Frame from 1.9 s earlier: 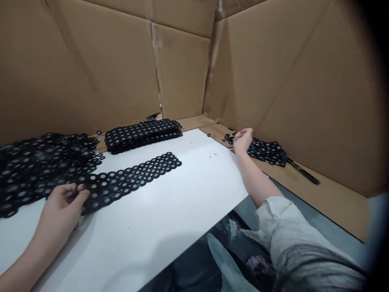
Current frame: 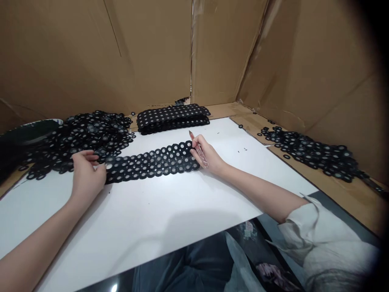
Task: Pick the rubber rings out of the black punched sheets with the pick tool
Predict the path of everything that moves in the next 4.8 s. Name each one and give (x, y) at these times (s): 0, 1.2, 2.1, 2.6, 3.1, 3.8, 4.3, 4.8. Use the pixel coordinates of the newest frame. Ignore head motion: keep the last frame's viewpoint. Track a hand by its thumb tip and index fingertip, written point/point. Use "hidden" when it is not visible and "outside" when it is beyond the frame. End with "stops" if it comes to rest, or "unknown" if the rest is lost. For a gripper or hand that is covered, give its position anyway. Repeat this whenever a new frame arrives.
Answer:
pink pick tool: hidden (205, 154) (202, 153) (197, 160) (213, 149) (195, 157) (230, 123) (306, 125)
small black rubber ring: hidden hidden hidden hidden hidden hidden (220, 123) (277, 127)
left hand: (105, 165)/(96, 153) (175, 150)/(176, 154) (178, 148)/(178, 148) (179, 150)/(178, 153) (182, 153)/(181, 154) (186, 155)/(179, 159) (187, 155)/(182, 154) (178, 154)/(181, 146)

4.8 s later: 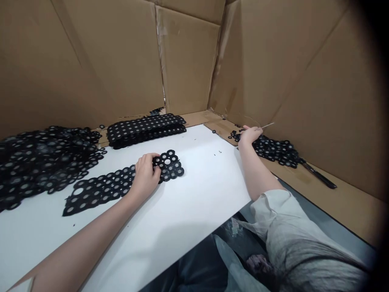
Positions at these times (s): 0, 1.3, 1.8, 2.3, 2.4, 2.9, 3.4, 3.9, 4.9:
black punched rubber sheet: (129, 178) (156, 170) (149, 168) (147, 166) (147, 166) (149, 166) (151, 168) (154, 168) (158, 174)
pink pick tool: (261, 127) (192, 147) (194, 145) (195, 145) (195, 145) stops
left hand: (157, 166)/(160, 157) (128, 174)/(122, 175) (97, 177)/(94, 180) (86, 173)/(87, 180) (83, 174)/(89, 179) (87, 174)/(93, 180) (88, 176)/(95, 183) (91, 178)/(97, 186) (100, 185)/(100, 186)
right hand: (257, 123)/(247, 119) (183, 144)/(187, 145) (187, 143)/(189, 142) (187, 142)/(190, 142) (187, 142)/(191, 141) (188, 143)/(192, 142) (189, 142)/(192, 141) (189, 142)/(193, 141) (189, 144)/(192, 145)

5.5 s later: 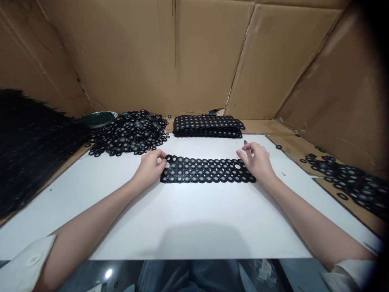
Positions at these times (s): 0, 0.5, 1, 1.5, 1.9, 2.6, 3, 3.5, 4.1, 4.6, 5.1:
black punched rubber sheet: (207, 170) (210, 168) (209, 169) (209, 170) (210, 169) (210, 170) (210, 171) (211, 170) (212, 168) stops
pink pick tool: (250, 152) (189, 158) (190, 162) (185, 166) (191, 162) (189, 169) (187, 173) (186, 172) (193, 165) (197, 157) (194, 164)
left hand: (165, 161)/(167, 161) (165, 161)/(166, 163) (166, 161)/(166, 164) (170, 160)/(170, 164) (170, 164)/(167, 163) (169, 164)/(168, 158) (167, 171)/(163, 158) (170, 170)/(166, 162) (170, 171)/(168, 157) (172, 167)/(172, 162) (172, 166)/(175, 162)
right hand: (238, 153)/(242, 153) (183, 157)/(180, 155) (184, 160)/(183, 160) (181, 164)/(181, 161) (185, 161)/(185, 159) (183, 170)/(182, 167) (180, 171)/(182, 179) (178, 169)/(182, 179) (184, 166)/(185, 174) (189, 154)/(188, 159) (182, 164)/(185, 163)

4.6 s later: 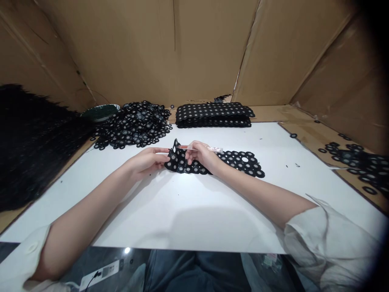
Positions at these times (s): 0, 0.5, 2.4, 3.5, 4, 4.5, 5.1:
black punched rubber sheet: (219, 159) (218, 162) (215, 161) (211, 162) stops
pink pick tool: (199, 148) (196, 155) (199, 171) hidden (359, 143) (349, 140) (335, 134)
left hand: (174, 159)/(174, 153) (174, 157)/(177, 153) (176, 166)/(184, 162) (171, 152)/(168, 150) (170, 158)/(171, 143) (167, 160)/(173, 142) (171, 150)/(176, 142)
right hand: (191, 144)/(190, 150) (183, 156)/(187, 154) (191, 170)/(185, 166) unknown

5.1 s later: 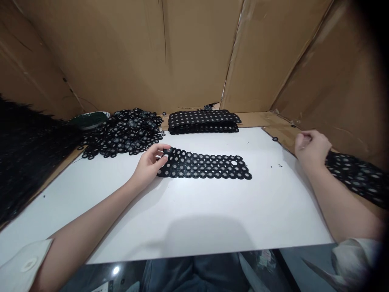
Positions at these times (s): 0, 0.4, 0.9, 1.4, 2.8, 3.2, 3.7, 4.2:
pink pick tool: (309, 138) (220, 152) (197, 166) (192, 173) (182, 174) stops
left hand: (166, 157)/(171, 149) (165, 157)/(166, 144) (165, 158)/(166, 146) (166, 159)/(164, 159) (159, 172)/(158, 158) (167, 170)/(160, 160) (159, 169)/(159, 158) (159, 170)/(160, 160)
right hand: (298, 137)/(297, 134) (208, 149)/(203, 153) (187, 163)/(182, 172) (183, 175)/(175, 176) (177, 176)/(177, 177) stops

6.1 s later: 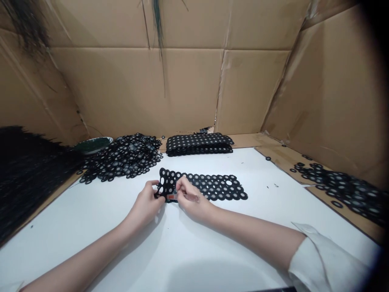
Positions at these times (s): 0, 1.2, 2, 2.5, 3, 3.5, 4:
pink pick tool: (183, 197) (190, 189) (186, 191) (188, 187) (184, 187) (186, 184) (183, 189)
left hand: (163, 198)/(160, 183) (165, 191)/(164, 191) (165, 183)/(159, 192) unknown
right hand: (180, 194)/(178, 192) (183, 188)/(180, 190) (177, 188)/(177, 192) (181, 185)/(179, 187) (181, 185)/(182, 186) (178, 184)/(179, 187) (179, 188)/(174, 192)

